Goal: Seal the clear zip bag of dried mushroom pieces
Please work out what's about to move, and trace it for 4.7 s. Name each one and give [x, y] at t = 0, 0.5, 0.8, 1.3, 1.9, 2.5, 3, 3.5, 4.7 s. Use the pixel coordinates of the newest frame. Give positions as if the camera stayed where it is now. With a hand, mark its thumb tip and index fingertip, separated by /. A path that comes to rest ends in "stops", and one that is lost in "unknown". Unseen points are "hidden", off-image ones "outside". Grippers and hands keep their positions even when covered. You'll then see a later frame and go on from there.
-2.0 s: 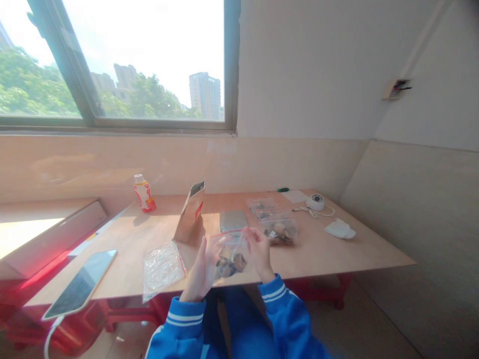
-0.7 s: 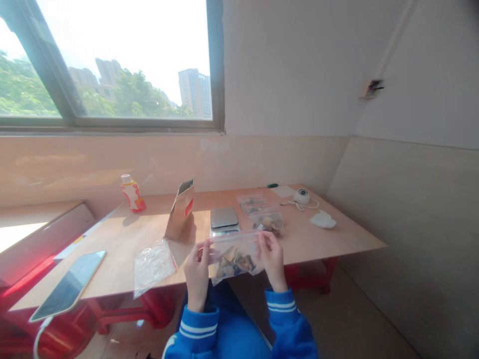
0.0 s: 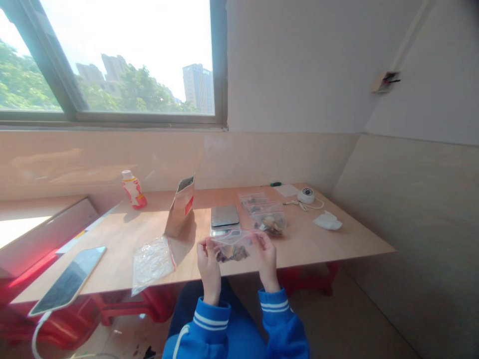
clear zip bag of dried mushroom pieces: [233, 248] [230, 252] [229, 250] [228, 254] [226, 256] [226, 254] [223, 256] stops
left hand: [210, 239]/[213, 243] [213, 247]/[214, 247] [212, 245]/[213, 246] [207, 250]/[208, 251] [198, 251]/[199, 247] [198, 251]/[199, 248] [197, 251]/[197, 249] [201, 253]/[203, 256] [207, 250]/[209, 250]
right hand: [252, 234]/[250, 235] [250, 234]/[248, 235] [251, 232]/[249, 234] [249, 233]/[245, 231] [242, 236]/[239, 236] [244, 235]/[239, 235] [240, 236]/[237, 236] [236, 237]/[233, 239] [238, 238]/[237, 238]

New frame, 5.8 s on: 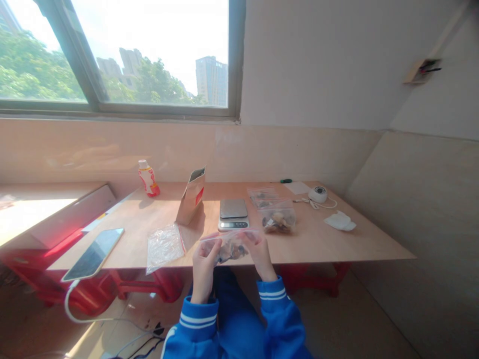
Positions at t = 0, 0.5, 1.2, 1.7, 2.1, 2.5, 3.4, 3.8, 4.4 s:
left hand: [220, 241]/[220, 237] [221, 240]/[222, 239] [219, 241]/[219, 240] [226, 243]/[227, 239] [226, 242]/[228, 239] [231, 241]/[233, 237] [230, 238]/[230, 237] stops
right hand: [239, 233]/[237, 232] [241, 232]/[238, 233] [240, 232]/[237, 235] [235, 237]/[232, 238] [235, 235]/[233, 237] [236, 236]/[232, 234] [232, 235]/[230, 235] stops

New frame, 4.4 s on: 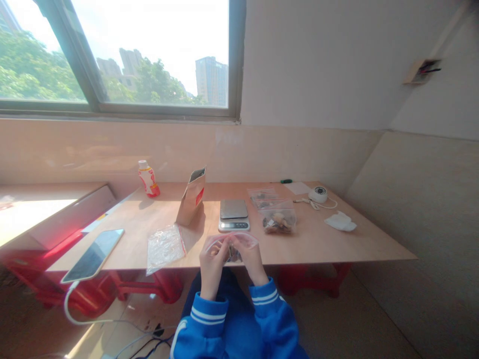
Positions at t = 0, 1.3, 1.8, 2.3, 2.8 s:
clear zip bag of dried mushroom pieces: [232, 249] [231, 251] [233, 253] [266, 233] [280, 223]
left hand: [230, 240]/[229, 239] [225, 240]/[227, 238] [203, 233]/[222, 248] [196, 219]/[191, 214] [188, 219]/[183, 213]
right hand: [231, 236]/[229, 238] [233, 235]/[230, 237] [260, 229]/[238, 235] [289, 210]/[274, 221] [274, 227]/[285, 218]

